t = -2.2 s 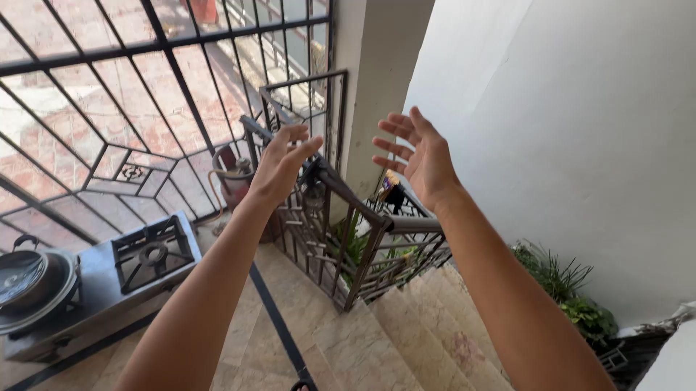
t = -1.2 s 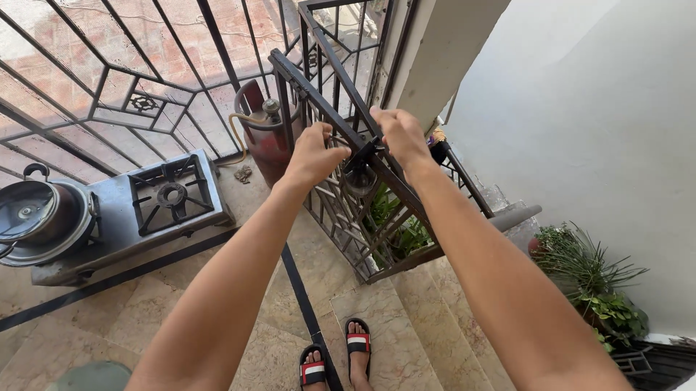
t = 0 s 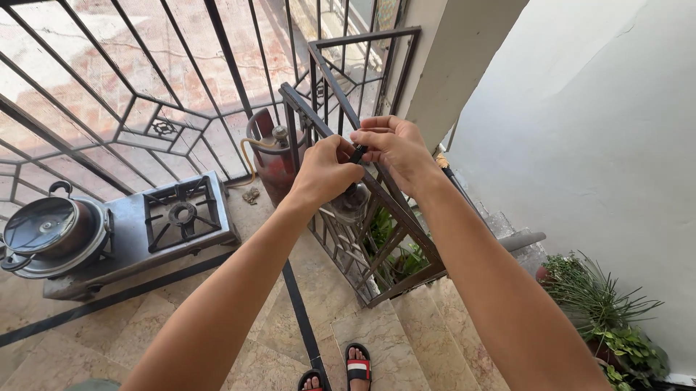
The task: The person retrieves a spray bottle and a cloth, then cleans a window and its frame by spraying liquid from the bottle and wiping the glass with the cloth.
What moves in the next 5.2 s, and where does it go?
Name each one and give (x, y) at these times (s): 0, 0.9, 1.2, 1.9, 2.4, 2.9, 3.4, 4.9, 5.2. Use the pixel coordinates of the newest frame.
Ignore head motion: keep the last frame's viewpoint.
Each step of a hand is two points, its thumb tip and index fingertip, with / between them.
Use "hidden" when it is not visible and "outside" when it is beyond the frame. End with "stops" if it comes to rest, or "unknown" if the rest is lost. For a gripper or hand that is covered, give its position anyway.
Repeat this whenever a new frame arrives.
dark translucent spray bottle: (351, 193) hidden hidden outside outside outside outside (627, 269) (610, 270)
left hand: (357, 170)/(349, 157) (553, 167)/(533, 157) outside/(674, 191) (632, 115)/(626, 127) (668, 86)/(666, 99) (644, 117)/(640, 123) (623, 135)/(609, 128) (476, 238)/(473, 235) (454, 247)/(438, 230)
right hand: (357, 133)/(363, 124) (465, 188)/(572, 123) (613, 193)/(693, 144) outside outside outside outside (535, 231)/(537, 215) (518, 235)/(520, 218)

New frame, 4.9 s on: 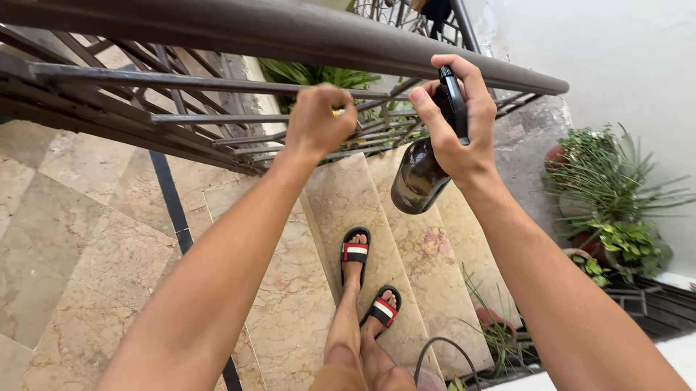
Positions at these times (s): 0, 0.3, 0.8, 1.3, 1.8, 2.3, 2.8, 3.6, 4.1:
dark translucent spray bottle: (424, 167) (401, 165) (386, 158) (389, 158) (401, 157) (445, 165) (671, 250) hidden hidden
yellow and grey patterned cloth: (341, 114) (341, 114) (324, 116) (329, 127) (335, 139) (373, 100) hidden hidden hidden
left hand: (348, 107)/(351, 104) (328, 122)/(302, 88) (331, 124)/(303, 89) (349, 129)/(346, 104) (327, 124)/(335, 124) (416, 32)/(419, 18) unknown
right hand: (417, 95)/(434, 61) (387, 99)/(402, 66) (369, 94)/(380, 61) (373, 97)/(385, 64) (390, 87)/(405, 54) (434, 86)/(484, 28) outside unknown

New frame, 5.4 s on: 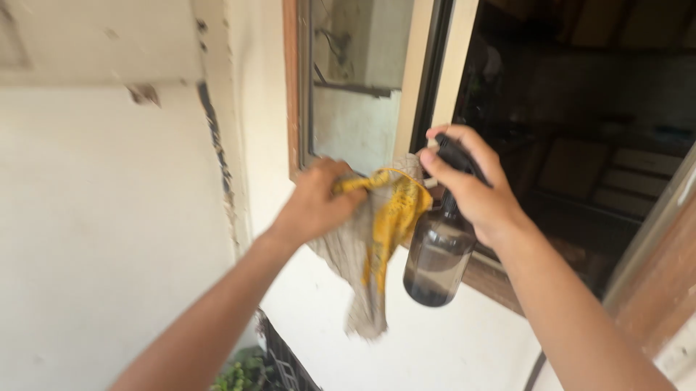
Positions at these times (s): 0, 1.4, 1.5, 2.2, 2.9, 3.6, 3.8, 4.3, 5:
dark translucent spray bottle: (440, 245) (505, 205) (505, 205) (515, 208) (516, 208) (519, 205) (519, 202) (520, 200) (519, 164)
yellow and grey patterned cloth: (375, 230) (441, 182) (446, 177) (452, 137) (513, 59) (493, 107) (498, 87) (499, 80) (490, 40)
sliding window panel with metal frame: (455, 65) (455, 65) (542, 74) (525, 79) (526, 84) (498, 75) stops
left hand: (356, 195)/(352, 181) (469, 144)/(446, 122) (475, 142)/(452, 121) (461, 100)/(451, 103) (558, 75)/(550, 27) (528, 138)/(529, 98) (529, 115)/(533, 70) (528, 110)/(533, 65) (530, 70)/(527, 22)
right hand: (425, 157)/(427, 142) (491, 142)/(516, 134) (491, 144)/(516, 135) (501, 145)/(522, 137) (503, 146)/(524, 140) (504, 161)/(517, 150) (503, 157)/(518, 149) (503, 157)/(518, 150) (528, 99)/(534, 85)

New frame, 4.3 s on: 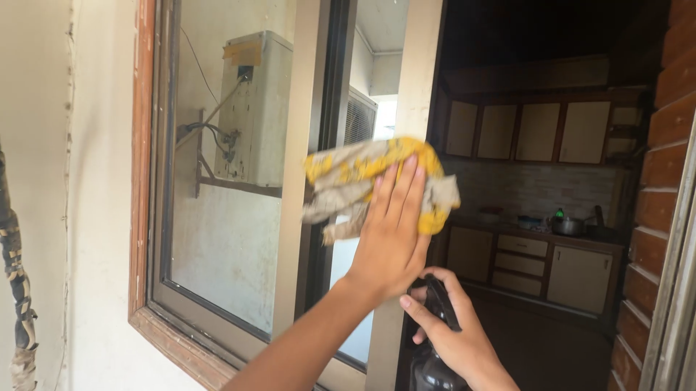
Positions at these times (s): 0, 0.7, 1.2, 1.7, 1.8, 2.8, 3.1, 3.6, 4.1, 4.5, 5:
dark translucent spray bottle: (438, 367) (427, 315) (421, 297) (421, 296) (422, 299) (422, 326) (422, 343) (439, 352) (433, 360) (429, 354) (418, 360)
yellow and grey patterned cloth: (377, 188) (356, 133) (354, 164) (361, 87) (362, 112) (350, 236) (356, 210) (375, 110) (359, 162) (365, 71) (346, 115)
sliding window panel with metal frame: (396, 179) (396, 179) (396, 179) (396, 179) (396, 179) (385, 163) (384, 182) (415, 181) (437, 185) (425, 196) (425, 196)
left hand: (422, 230)/(418, 169) (414, 176)/(400, 113) (399, 198)/(388, 139) (409, 116)/(403, 54) (406, 150)/(400, 89) (383, 275)/(385, 205) (396, 247)/(389, 178) (413, 163)/(424, 95) (399, 219)/(398, 157) (401, 138)/(404, 71) (380, 171)/(388, 101)
right hand: (401, 295)/(418, 279) (419, 214)/(422, 195) (407, 196)/(406, 184) (400, 202)/(400, 188) (402, 203)/(403, 187) (408, 233)/(403, 200) (400, 235)/(406, 208) (404, 247)/(410, 223) (402, 259)/(399, 228) (399, 258)/(395, 227) (386, 269)/(378, 233)

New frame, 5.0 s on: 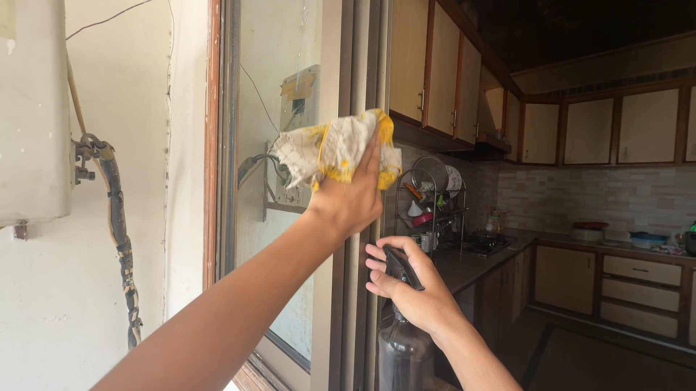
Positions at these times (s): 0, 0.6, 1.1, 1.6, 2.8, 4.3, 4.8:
dark translucent spray bottle: (406, 350) (406, 352) (405, 350) (403, 346) (403, 350) (418, 305) (412, 302)
yellow and grey patterned cloth: (340, 151) (342, 160) (300, 147) (306, 150) (310, 220) (317, 143) (321, 161)
left hand: (373, 192)/(373, 136) (375, 209)/(375, 169) (349, 169)/(334, 120) (344, 156)/(321, 116) (336, 245)/(323, 198) (355, 162)/(334, 109) (356, 181)/(335, 128)
right hand: (379, 272)/(375, 243) (378, 270)/(376, 241) (380, 276)/(375, 239) (375, 276)/(371, 239) (377, 270)/(376, 240) (396, 218)/(392, 198) (394, 215)/(392, 198)

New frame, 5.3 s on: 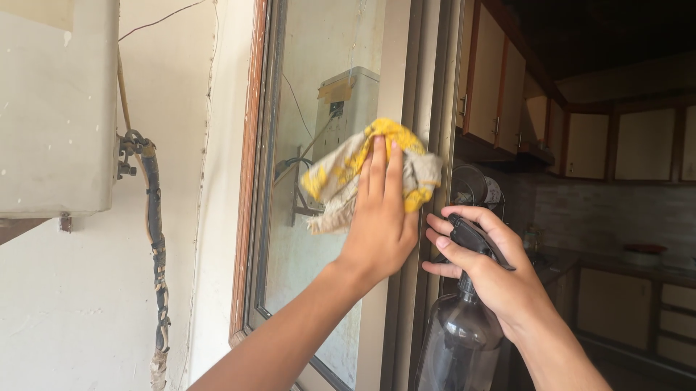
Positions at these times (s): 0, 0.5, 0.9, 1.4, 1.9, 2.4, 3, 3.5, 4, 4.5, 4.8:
dark translucent spray bottle: (461, 335) (457, 335) (460, 337) (462, 340) (461, 339) (473, 330) (465, 331) (468, 335) (472, 339) (473, 346) (473, 345)
yellow and grey patterned cloth: (368, 174) (366, 98) (370, 196) (369, 131) (377, 102) (376, 170) (389, 157) (386, 173) (390, 102) (398, 143) (397, 163)
left hand: (407, 205)/(389, 143) (406, 123)/(385, 61) (393, 231)/(388, 163) (409, 165)/(395, 101) (419, 143)/(424, 81) (401, 249)/(421, 206) (417, 212)/(440, 176) (405, 233)/(428, 196) (408, 161)/(424, 130) (401, 204)/(438, 188) (409, 228)/(437, 203)
right hand: (442, 232)/(440, 211) (436, 232)/(433, 210) (439, 233)/(439, 214) (442, 233)/(439, 208) (443, 233)/(441, 207) (456, 225)/(453, 206) (442, 228)/(442, 207) (446, 235)/(441, 211) (448, 237)/(443, 216) stops

